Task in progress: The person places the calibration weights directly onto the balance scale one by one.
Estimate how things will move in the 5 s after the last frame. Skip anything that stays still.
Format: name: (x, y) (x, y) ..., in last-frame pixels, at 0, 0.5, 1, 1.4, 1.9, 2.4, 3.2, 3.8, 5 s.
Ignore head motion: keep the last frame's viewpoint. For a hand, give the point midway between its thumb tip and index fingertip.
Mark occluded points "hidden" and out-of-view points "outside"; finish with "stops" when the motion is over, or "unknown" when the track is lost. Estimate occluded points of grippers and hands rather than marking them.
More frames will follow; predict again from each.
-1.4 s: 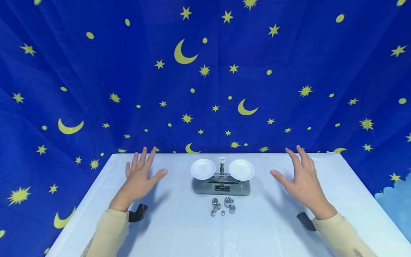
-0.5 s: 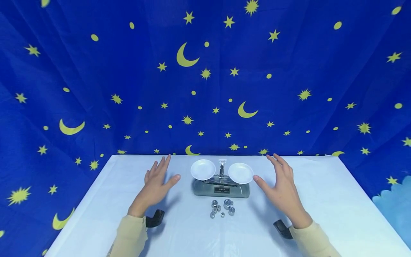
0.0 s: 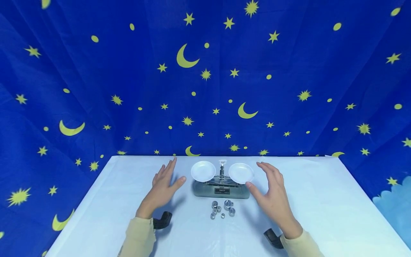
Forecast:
left hand: (178, 167) (184, 171) (189, 174) (194, 176) (197, 180) (198, 181) (200, 185) stops
right hand: (251, 174) (246, 179) (239, 186) (232, 193) (228, 198) (226, 201) stops

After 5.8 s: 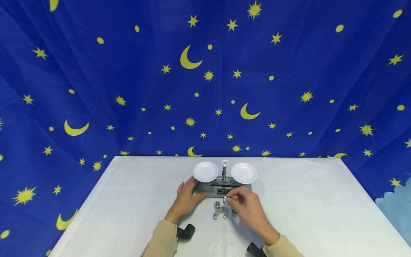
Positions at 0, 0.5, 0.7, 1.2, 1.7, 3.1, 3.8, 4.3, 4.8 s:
large steel calibration weight: (226, 200) (226, 194) (227, 190) (230, 182) (233, 176) (241, 167) stops
right hand: (226, 200) (225, 193) (226, 190) (229, 183) (233, 177) (241, 166) stops

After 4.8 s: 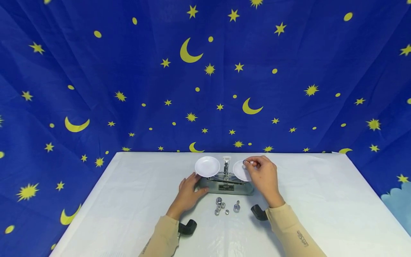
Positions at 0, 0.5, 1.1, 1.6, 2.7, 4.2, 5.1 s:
right hand: (245, 162) (245, 162) (250, 158) (251, 160) (240, 184) (234, 204) (234, 208)

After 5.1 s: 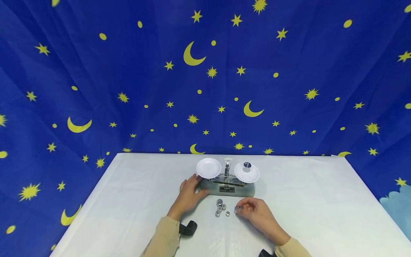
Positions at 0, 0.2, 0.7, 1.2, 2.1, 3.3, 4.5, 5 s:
medium steel calibration weight: (237, 210) (237, 210) (237, 210) (237, 210) (236, 209) (238, 198) (242, 182) (245, 179)
right hand: (235, 210) (235, 210) (235, 210) (235, 210) (235, 208) (237, 198) (240, 182) (243, 179)

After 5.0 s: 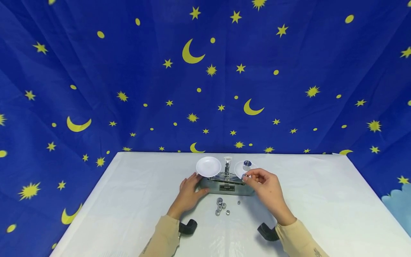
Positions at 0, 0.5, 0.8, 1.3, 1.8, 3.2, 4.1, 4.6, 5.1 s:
medium steel calibration weight: (245, 178) (248, 176) (250, 174) (251, 172) stops
right hand: (243, 178) (246, 175) (248, 174) (250, 171) (251, 169) (252, 168) (252, 167) (248, 170) (241, 175)

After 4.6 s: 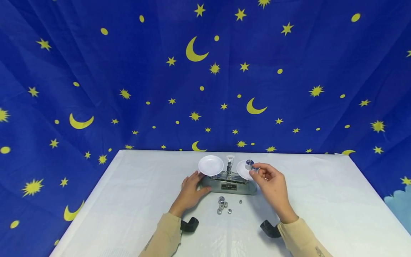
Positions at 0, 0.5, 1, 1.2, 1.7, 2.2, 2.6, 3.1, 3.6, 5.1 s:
right hand: (250, 169) (244, 174) (237, 179) (235, 182) (228, 189) (225, 194) (224, 197) (222, 199) (222, 201) (224, 205)

